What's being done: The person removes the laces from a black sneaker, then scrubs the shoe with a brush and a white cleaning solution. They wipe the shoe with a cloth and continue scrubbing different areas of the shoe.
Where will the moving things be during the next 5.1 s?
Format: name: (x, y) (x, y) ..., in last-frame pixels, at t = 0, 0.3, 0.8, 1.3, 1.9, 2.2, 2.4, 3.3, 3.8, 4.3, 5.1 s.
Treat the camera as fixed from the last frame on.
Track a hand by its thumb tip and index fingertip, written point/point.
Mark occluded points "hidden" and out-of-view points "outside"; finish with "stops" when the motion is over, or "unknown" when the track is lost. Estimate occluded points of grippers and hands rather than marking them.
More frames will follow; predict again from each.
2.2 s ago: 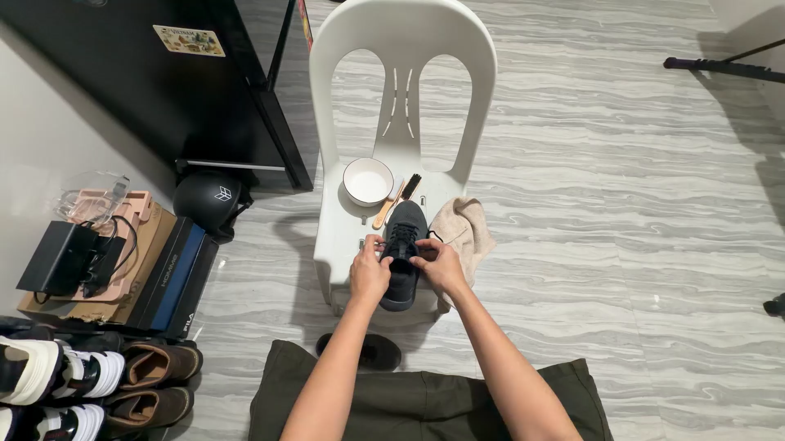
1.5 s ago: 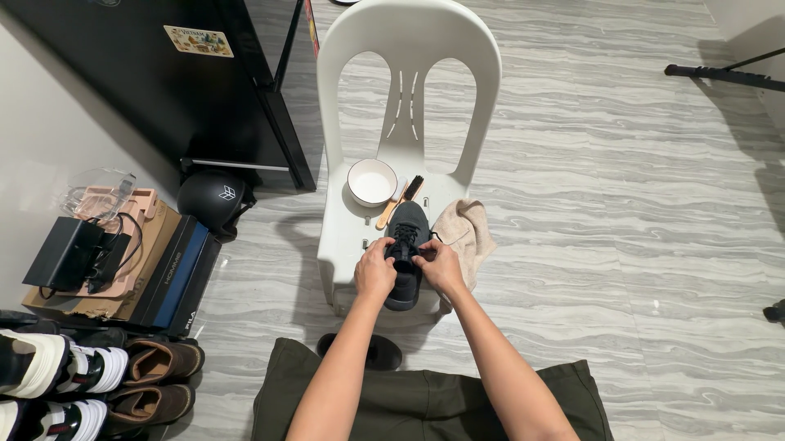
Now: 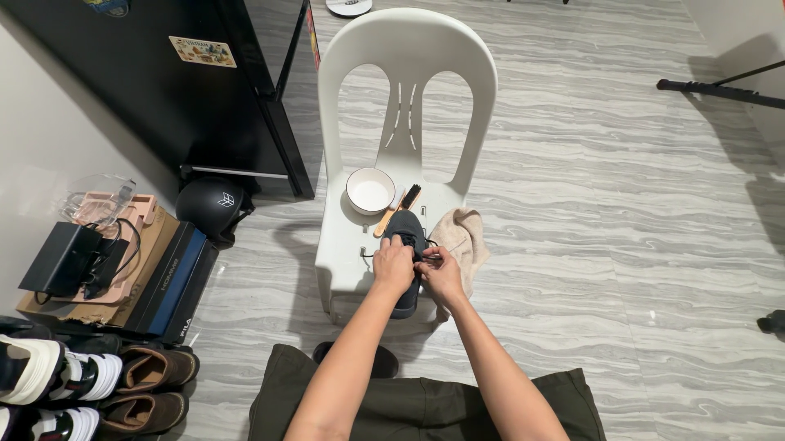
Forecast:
black shoelace: (415, 249) (410, 248) (409, 249) (411, 249) (408, 249) (407, 246) (397, 245) (376, 256) (395, 245) (397, 246) (407, 246)
left hand: (411, 265)/(410, 257) (414, 264)/(405, 260) (408, 245)/(399, 237) (411, 247)/(410, 252) (414, 262)/(408, 255) (410, 249)/(408, 249) (383, 236)/(388, 235) (410, 261)/(409, 253) (377, 249)/(369, 254) (380, 255)/(376, 256) (388, 259)/(383, 261)
right hand: (418, 265)/(424, 255) (418, 265)/(430, 247) (418, 266)/(432, 248) (420, 263)/(434, 249) (418, 263)/(431, 250) (419, 263)/(432, 249) (419, 263)/(431, 249) (422, 260)/(425, 252) (419, 256)/(415, 240) (410, 268)/(400, 252) (414, 252)/(414, 260)

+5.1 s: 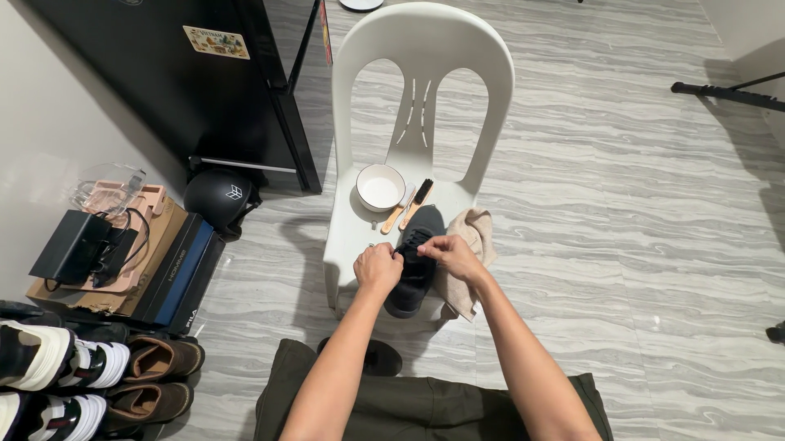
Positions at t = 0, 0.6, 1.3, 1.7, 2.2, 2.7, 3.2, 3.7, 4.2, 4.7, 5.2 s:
black shoelace: (416, 243) (406, 241) (453, 242) (430, 242) (396, 251) (410, 242) (411, 242) (412, 240) (421, 246) (379, 258) (409, 242)
left hand: (397, 255)/(392, 257) (398, 255)/(393, 255) (397, 258)/(391, 259) (427, 268)/(428, 245) (362, 258)/(350, 264) (402, 254)/(408, 244) (390, 242)/(384, 238) (311, 227)/(322, 237) (419, 241)/(416, 239) (423, 254)/(420, 244) (393, 234)/(388, 235)
right hand: (423, 249)/(423, 257) (407, 253)/(409, 244) (508, 223)/(507, 224) (448, 224)/(446, 223) (434, 260)/(433, 255) (425, 261)/(423, 250) (448, 236)/(442, 236) (520, 222)/(517, 224) (435, 251)/(437, 242) (434, 253)/(435, 249) (435, 254)/(436, 253)

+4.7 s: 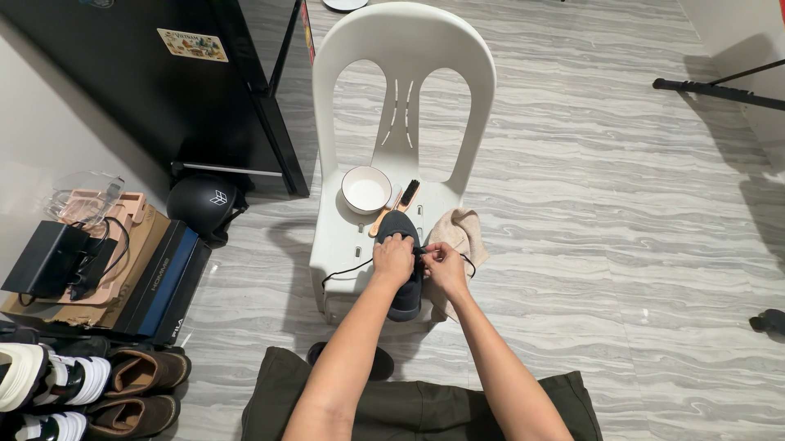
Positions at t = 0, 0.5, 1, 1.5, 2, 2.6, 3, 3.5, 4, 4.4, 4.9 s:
black shoelace: (368, 262) (399, 245) (365, 259) (372, 246) (362, 251) (364, 245) (373, 248) (396, 241) (404, 235) (393, 241) (394, 243)
left hand: (412, 257)/(409, 247) (382, 237)/(376, 239) (414, 249)/(412, 246) (331, 241)/(329, 236) (412, 252)/(410, 245) (313, 227)/(314, 228) (356, 236)/(352, 233) (388, 252)/(382, 243) (384, 252)/(385, 237) (384, 253)/(387, 233) (384, 255)/(381, 232)
right hand: (423, 256)/(425, 251) (425, 257)/(426, 256) (423, 256)/(425, 255) (423, 256)/(426, 255) (423, 255)/(426, 253) (423, 254)/(428, 253) (417, 253)/(421, 241) (403, 245)/(404, 240) (426, 242)/(423, 225) (400, 249)/(401, 242) (398, 251)/(405, 247)

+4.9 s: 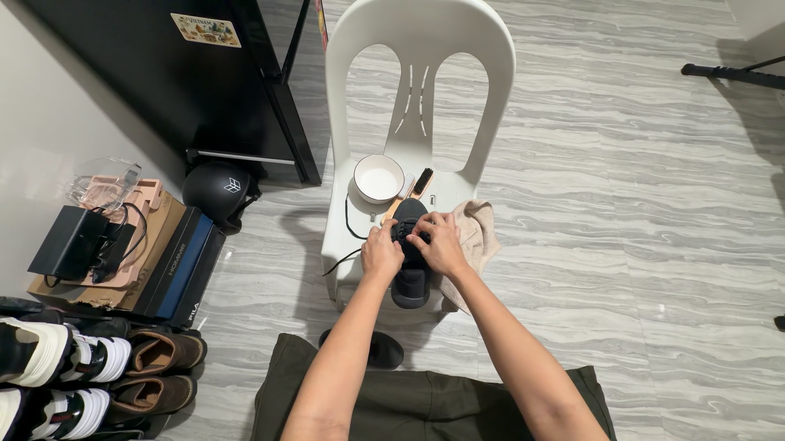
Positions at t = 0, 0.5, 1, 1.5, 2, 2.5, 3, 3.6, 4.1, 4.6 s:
black shoelace: (406, 233) (431, 226) (405, 226) (424, 227) (433, 227) (428, 235) (423, 233) (425, 235) (411, 228) (416, 229)
left hand: (396, 245)/(393, 221) (387, 244)/(380, 223) (392, 243)/(384, 226) (387, 245)/(380, 228) (392, 247)/(402, 231) (393, 228)/(391, 212) (416, 236)/(411, 231) (418, 237)/(417, 231) (396, 233)/(395, 232) (408, 223)/(412, 223)
right hand: (410, 241)/(417, 237) (496, 216)/(491, 218) (427, 230)/(420, 215) (463, 209)/(460, 208) (454, 232)/(463, 219) (429, 242)/(431, 240) (434, 241)/(437, 243) stops

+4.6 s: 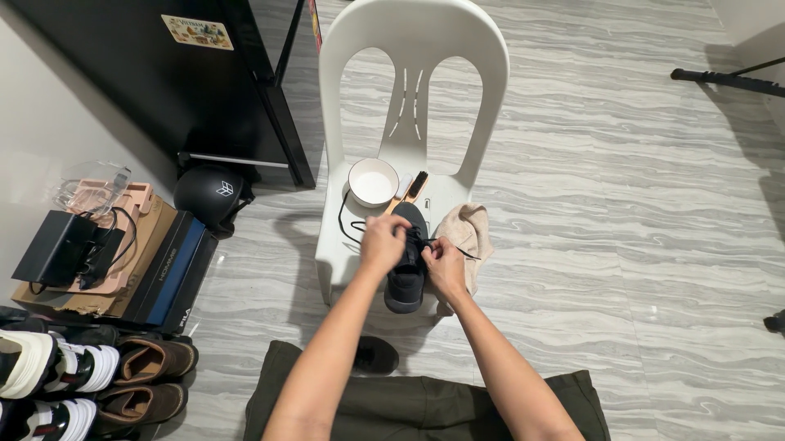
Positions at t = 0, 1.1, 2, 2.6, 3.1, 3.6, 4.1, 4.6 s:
black shoelace: (410, 235) (367, 236) (404, 234) (393, 236) (399, 234) (413, 235) (404, 234) (430, 240)
left hand: (401, 229)/(405, 229) (337, 237)/(324, 232) (385, 254)/(371, 235) (390, 257)/(380, 238) (386, 255)/(375, 236) (389, 259)/(380, 246) (389, 256)/(380, 247) (397, 253)/(393, 239)
right hand: (426, 249)/(431, 253) (425, 247)/(432, 250) (436, 232)/(435, 232) (405, 245)/(404, 236) (419, 235)/(417, 234) (455, 229)/(458, 217) (420, 227)/(421, 225) (476, 228)/(482, 221)

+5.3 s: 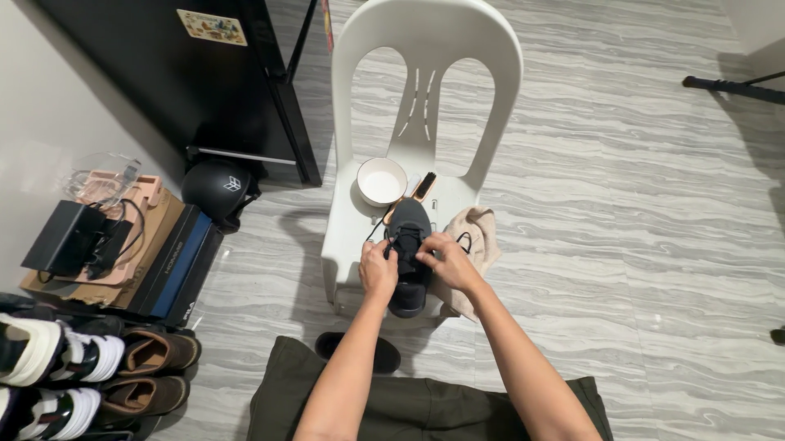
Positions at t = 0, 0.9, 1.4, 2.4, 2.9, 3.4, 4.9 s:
black shoelace: (410, 235) (382, 234) (366, 242) (412, 235) (396, 230) (375, 250) (406, 225)
left hand: (393, 248)/(389, 238) (350, 233)/(342, 241) (416, 246)/(417, 227) (401, 229)/(404, 236) (375, 217)/(380, 222) (419, 243)/(413, 234) (394, 219)/(396, 219)
right hand: (422, 257)/(425, 256) (427, 251)/(429, 241) (430, 246)/(429, 242) (429, 242)/(435, 245) (431, 241)/(437, 244) (428, 242)/(435, 245) (434, 236)/(438, 240)

